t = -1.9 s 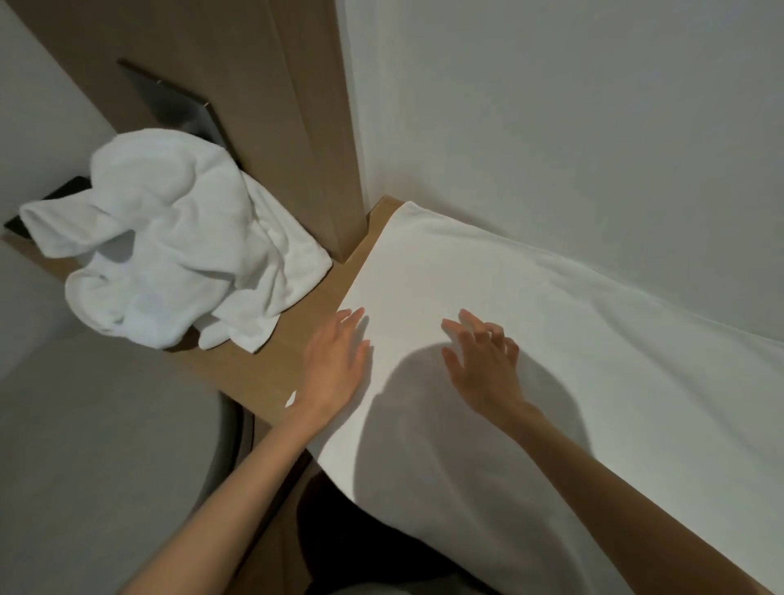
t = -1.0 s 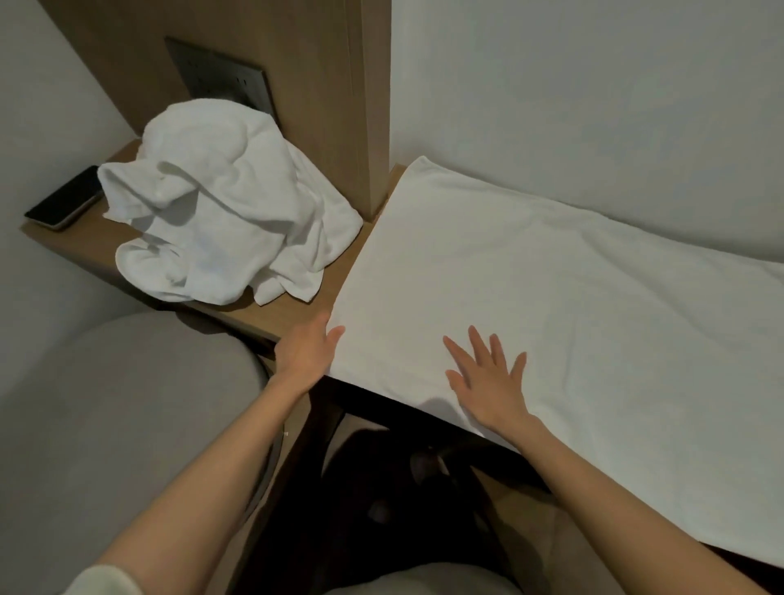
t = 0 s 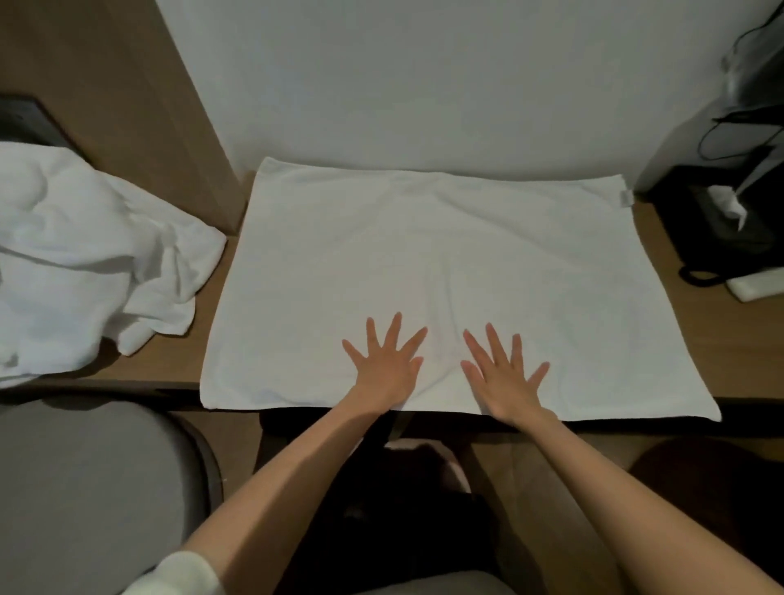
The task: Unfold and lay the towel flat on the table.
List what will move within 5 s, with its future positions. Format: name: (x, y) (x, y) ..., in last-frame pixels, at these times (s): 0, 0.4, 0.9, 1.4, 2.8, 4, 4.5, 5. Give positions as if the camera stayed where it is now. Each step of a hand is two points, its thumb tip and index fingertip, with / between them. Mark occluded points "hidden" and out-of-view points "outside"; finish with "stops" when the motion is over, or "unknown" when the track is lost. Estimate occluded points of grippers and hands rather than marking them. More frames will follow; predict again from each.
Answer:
white towel: (447, 285) (447, 285) (452, 291) (460, 284) (453, 293) (453, 293) (453, 293) (469, 289)
left hand: (418, 354)/(421, 326) (445, 298)/(434, 292) (473, 224)/(459, 198) (485, 207)/(459, 185) (492, 274)/(476, 249) (512, 302)/(498, 271) (522, 230)/(515, 208) (522, 230)/(515, 209)
right hand: (466, 358)/(469, 328) (553, 339)/(559, 319) (506, 219)/(498, 196) (516, 207)/(517, 188) (556, 264)/(556, 238) (618, 312)/(622, 283) (562, 233)/(566, 211) (579, 215)/(595, 197)

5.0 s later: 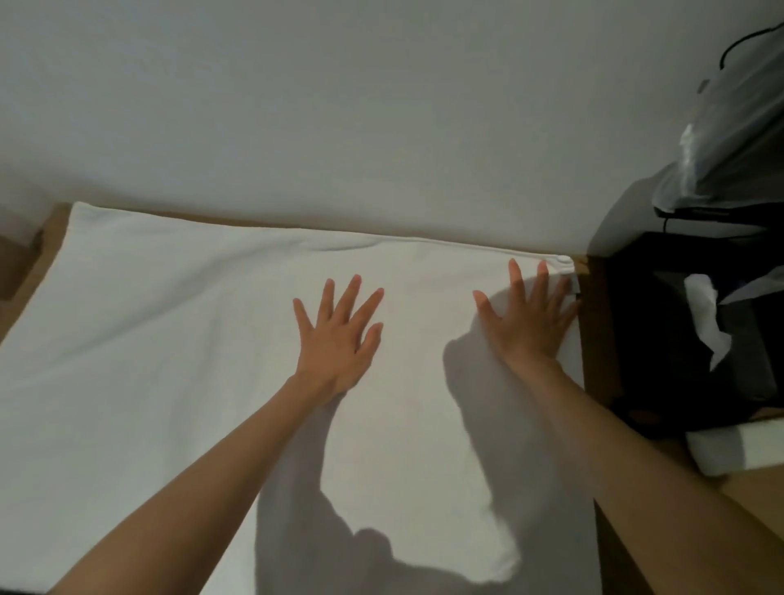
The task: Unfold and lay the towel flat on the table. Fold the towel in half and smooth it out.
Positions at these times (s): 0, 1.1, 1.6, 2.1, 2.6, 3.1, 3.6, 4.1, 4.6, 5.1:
white towel: (312, 386) (315, 378) (313, 378) (320, 379) (310, 396) (310, 396) (314, 387) (286, 408) (317, 410) (367, 363)
left hand: (375, 322)/(377, 286) (185, 260)/(200, 244) (184, 260)/(167, 228) (166, 254)/(148, 226) (37, 350)/(50, 309) outside outside outside outside (278, 571)/outside
right hand: (480, 294)/(514, 265) (243, 276)/(252, 241) (240, 279)/(264, 246) (240, 279)/(270, 244) (152, 389)/(166, 354) (65, 588)/(81, 531) outside/(65, 571) outside/(61, 572) outside outside

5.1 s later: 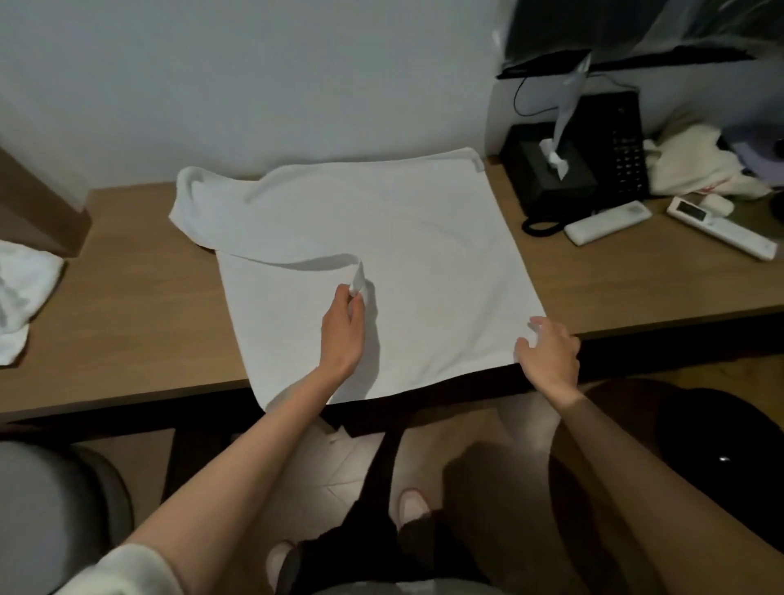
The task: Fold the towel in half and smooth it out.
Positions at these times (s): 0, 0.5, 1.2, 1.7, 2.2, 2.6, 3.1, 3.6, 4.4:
white towel: (361, 270) (368, 270) (336, 273) (334, 271) (334, 272) (332, 269) (330, 414) outside (297, 347)
left hand: (354, 295)/(356, 311) (365, 291)/(369, 305) (326, 272)/(328, 280) (332, 277)/(331, 287) (278, 346)/(280, 328) (206, 379)/(195, 375) outside outside (89, 287)/(86, 265)
right hand: (521, 337)/(531, 319) (514, 295)/(508, 292) (334, 266)/(343, 267) (339, 260)/(328, 253) (359, 191)/(348, 192) (381, 139)/(370, 134) (511, 223)/(500, 208) outside (453, 234)/(437, 224)

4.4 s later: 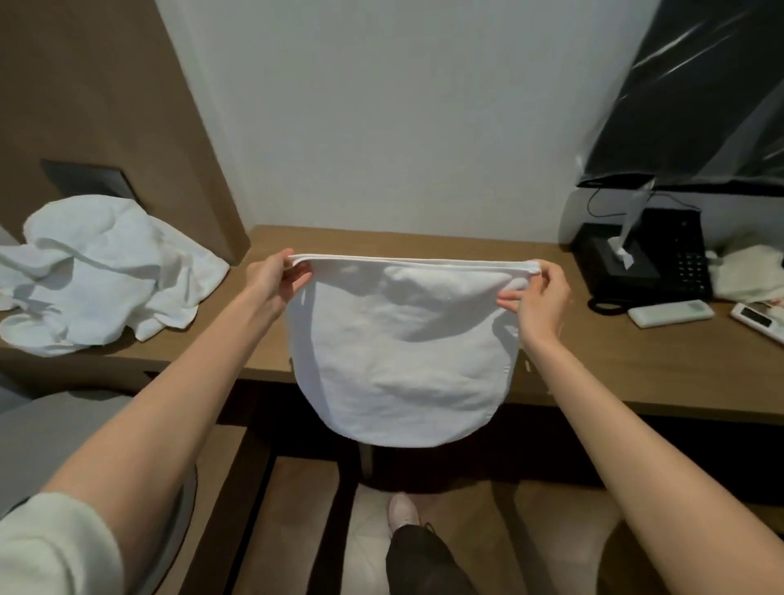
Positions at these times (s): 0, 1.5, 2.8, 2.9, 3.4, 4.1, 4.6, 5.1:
white towel: (404, 343) (413, 332) (413, 332) (413, 332) (413, 332) (413, 332) (416, 327) (416, 323)
left hand: (290, 271)/(296, 257) (382, 250)/(377, 229) (410, 271)/(407, 255) (396, 270)/(390, 255) (395, 276)/(383, 260) (357, 314)/(340, 295) (386, 345)/(374, 320) (390, 330)/(374, 306)
right hand: (540, 275)/(528, 268) (463, 250)/(472, 236) (424, 272)/(429, 255) (433, 269)/(437, 255) (440, 276)/(446, 257) (462, 315)/(471, 299) (440, 349)/(449, 327) (444, 335)/(453, 315)

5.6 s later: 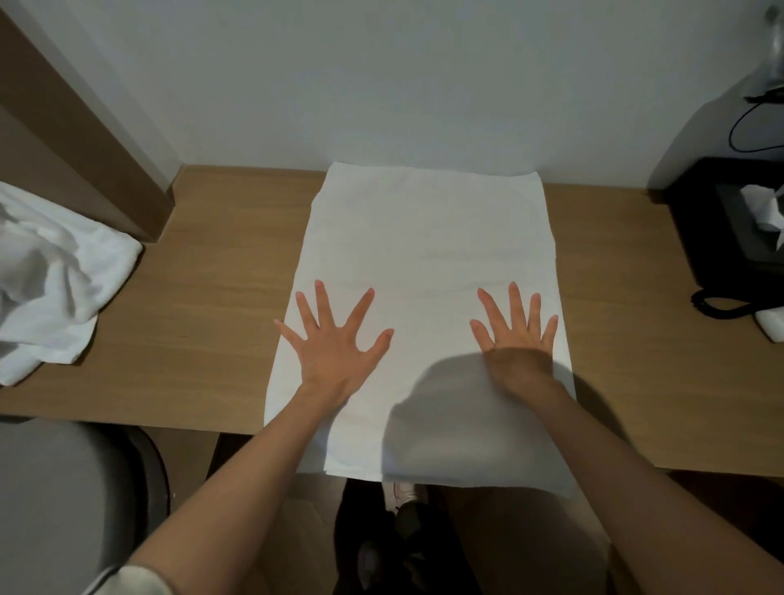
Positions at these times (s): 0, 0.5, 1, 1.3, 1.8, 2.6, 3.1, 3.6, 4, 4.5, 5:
white towel: (429, 321) (430, 322) (430, 322) (430, 322) (427, 326) (419, 342) (420, 346) (425, 302) (431, 282) stops
left hand: (388, 326)/(363, 286) (407, 370)/(393, 329) (327, 383)/(320, 340) (301, 396)/(282, 360) (292, 450)/(291, 460) (243, 457)/(222, 447) (240, 430)/(237, 414) (286, 265)/(294, 279) (309, 245)/(313, 257) (311, 248)/(300, 264) (419, 304)/(415, 269)
right hand: (477, 321)/(486, 288) (424, 375)/(436, 336) (496, 384)/(499, 346) (517, 398)/(521, 361) (503, 493)/(492, 431) (582, 512)/(546, 462) (600, 449)/(586, 433) (587, 320)/(578, 317) (560, 289)/(553, 287) (553, 292)/(564, 277) (427, 312)/(437, 272)

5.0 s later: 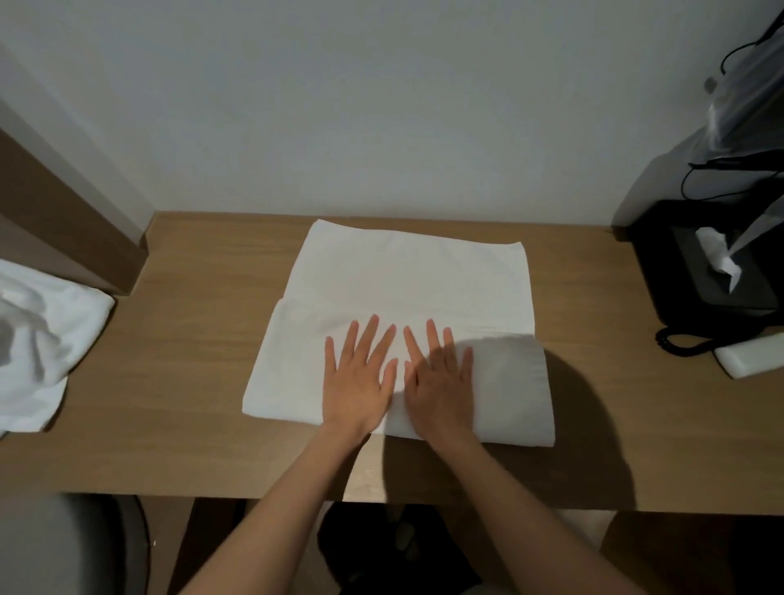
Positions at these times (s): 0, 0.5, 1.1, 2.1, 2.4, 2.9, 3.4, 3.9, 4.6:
white towel: (404, 334) (404, 334) (406, 337) (389, 447) (392, 415) (393, 382) stops
left hand: (394, 358)/(389, 321) (327, 349)/(311, 310) (312, 419)/(333, 373) (199, 437)/(201, 420) (225, 352)/(226, 339) (270, 315)/(270, 323) (362, 351)/(359, 314) (344, 360)/(337, 321) (304, 356)/(278, 320)
right hand: (403, 363)/(412, 323) (467, 373)/(481, 334) (460, 440)/(439, 392) (556, 467)/(581, 453) (553, 393)/(582, 380) (516, 344)/(537, 337) (416, 356)/(416, 327) (415, 369)/(427, 330) (478, 381)/(507, 355)

